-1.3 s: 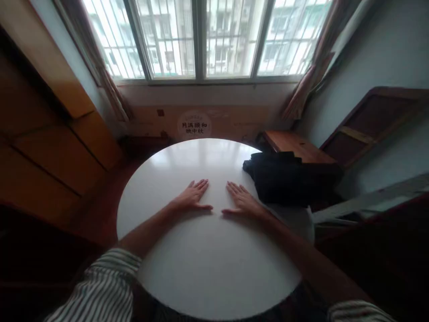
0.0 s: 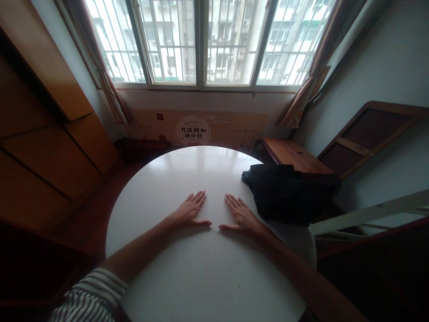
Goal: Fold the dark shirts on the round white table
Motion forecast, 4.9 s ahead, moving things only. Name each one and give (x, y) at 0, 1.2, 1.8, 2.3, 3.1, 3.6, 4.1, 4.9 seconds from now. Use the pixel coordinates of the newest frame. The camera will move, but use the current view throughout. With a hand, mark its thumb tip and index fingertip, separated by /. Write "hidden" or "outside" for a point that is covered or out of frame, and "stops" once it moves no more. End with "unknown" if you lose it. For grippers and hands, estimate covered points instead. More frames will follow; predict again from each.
black garment: (282, 191) (227, 196) (211, 212) (147, 164) (163, 189) (163, 189) (163, 189) hidden
gray-blue shirt: hidden (281, 193) (281, 193) (281, 192) (225, 220) (226, 202) (165, 181) (165, 188)
left hand: (211, 224)/(209, 198) (186, 186)/(185, 185) (193, 183)/(194, 187) (178, 164)/(177, 173) (221, 213)/(221, 203) (207, 167)/(206, 177) (191, 184)/(178, 190) unknown
right hand: (221, 228)/(224, 199) (232, 226)/(224, 209) (246, 211)/(245, 220) (262, 203)/(274, 193) (239, 223)/(235, 227) (258, 204)/(255, 206) (269, 204)/(265, 204) (261, 203)/(266, 197)

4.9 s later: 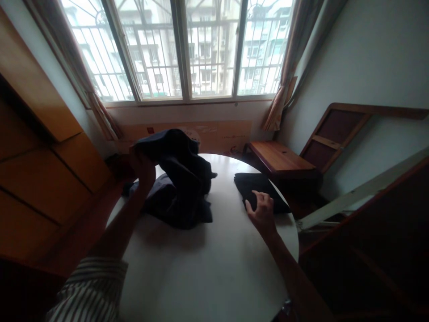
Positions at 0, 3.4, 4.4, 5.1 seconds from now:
black polo shirt: (260, 191) (154, 184) (158, 170) (160, 171)
right hand: (246, 200)/(251, 194) (161, 207)/(154, 180) (177, 193)/(167, 177) (218, 204)/(221, 209)

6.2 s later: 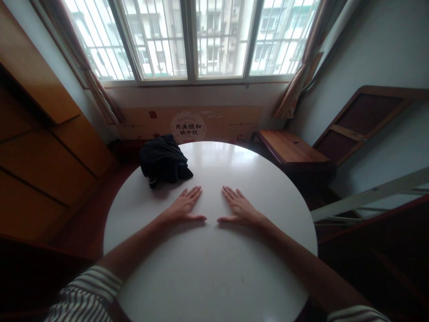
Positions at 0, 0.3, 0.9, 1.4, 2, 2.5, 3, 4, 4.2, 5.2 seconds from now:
black polo shirt: (164, 159) (164, 159) (164, 159) (164, 159) (167, 159) (163, 154) (211, 219) (212, 214) (211, 199) (220, 215)
left hand: (205, 220)/(203, 191) (206, 220)/(204, 191) (206, 219)/(204, 191) (186, 190)/(186, 196) (166, 160)/(160, 154) (143, 127)/(149, 132) (213, 184)/(214, 195) (199, 187)/(196, 190) (155, 166)/(164, 168) unknown
right hand: (219, 222)/(221, 190) (219, 221)/(221, 189) (219, 220)/(221, 190) (228, 199)/(234, 203) (225, 202)/(232, 205) (224, 201)/(232, 204) (234, 191)/(234, 175) (250, 180)/(253, 180) (271, 177)/(275, 178) (236, 199)/(233, 183)

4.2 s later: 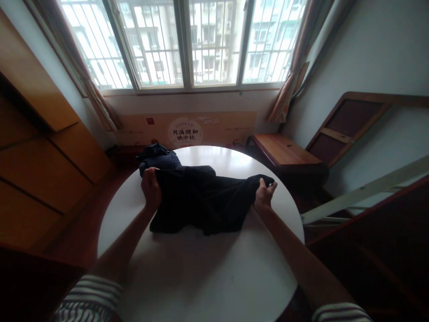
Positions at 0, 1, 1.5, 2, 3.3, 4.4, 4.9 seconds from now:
black polo shirt: (204, 200) (212, 215) (217, 223) (218, 223) (215, 206) (216, 220) (217, 222)
right hand: (261, 178)/(265, 178) (227, 200)/(224, 184) (223, 203)/(218, 190) (224, 204)/(227, 198) (228, 157)/(229, 157) (267, 233)/(260, 225) (248, 218)/(249, 221)

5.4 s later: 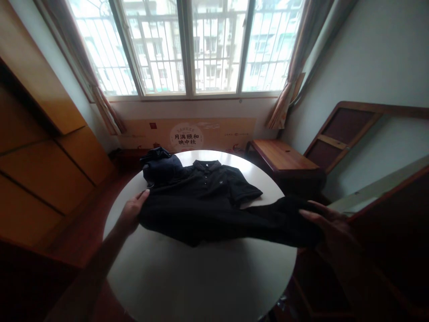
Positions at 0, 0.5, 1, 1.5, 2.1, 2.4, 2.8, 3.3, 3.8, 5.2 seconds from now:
navy blue shirt: (162, 168) (162, 168) (162, 168) (153, 169) (142, 173) stops
black polo shirt: (213, 207) (205, 229) (202, 230) (201, 233) (202, 232) (202, 232) (205, 220) (214, 204) (214, 197) (213, 198)
left hand: (153, 196)/(155, 199) (191, 169)/(191, 169) (184, 172)/(180, 174) (171, 168)/(169, 163) (160, 174)/(164, 167) (187, 172)/(183, 167) (185, 156)/(185, 155) (198, 205)/(200, 204) (191, 214)/(197, 212) (169, 222)/(172, 218)
right hand: (291, 211)/(288, 216) (237, 175)/(241, 177) (231, 174)/(233, 173) (232, 174)/(233, 173) (236, 173)/(236, 172) (235, 174)/(235, 174) (244, 163)/(242, 162) (233, 211)/(230, 203) (245, 234)/(234, 228) (268, 230)/(251, 224)

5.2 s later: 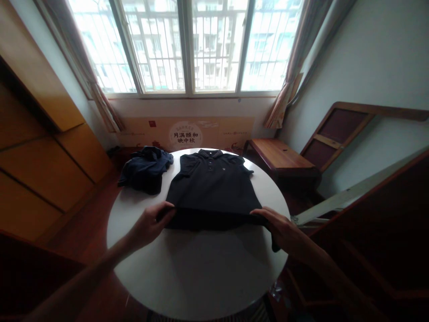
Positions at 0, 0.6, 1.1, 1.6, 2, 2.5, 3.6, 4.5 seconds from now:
black polo shirt: (213, 192) (208, 200) (208, 220) (213, 223) (213, 220) (214, 222) (212, 219) (209, 219)
left hand: (172, 214)/(175, 211) (128, 220)/(149, 211) (140, 245)/(148, 239) (212, 178)/(211, 173) unknown
right hand: (265, 221)/(249, 216) (263, 224)/(254, 222) (256, 245)/(252, 239) (243, 164)/(245, 166) (259, 170)/(258, 166) (247, 164)/(251, 162) (212, 164)/(213, 162) (219, 246)/(213, 219)

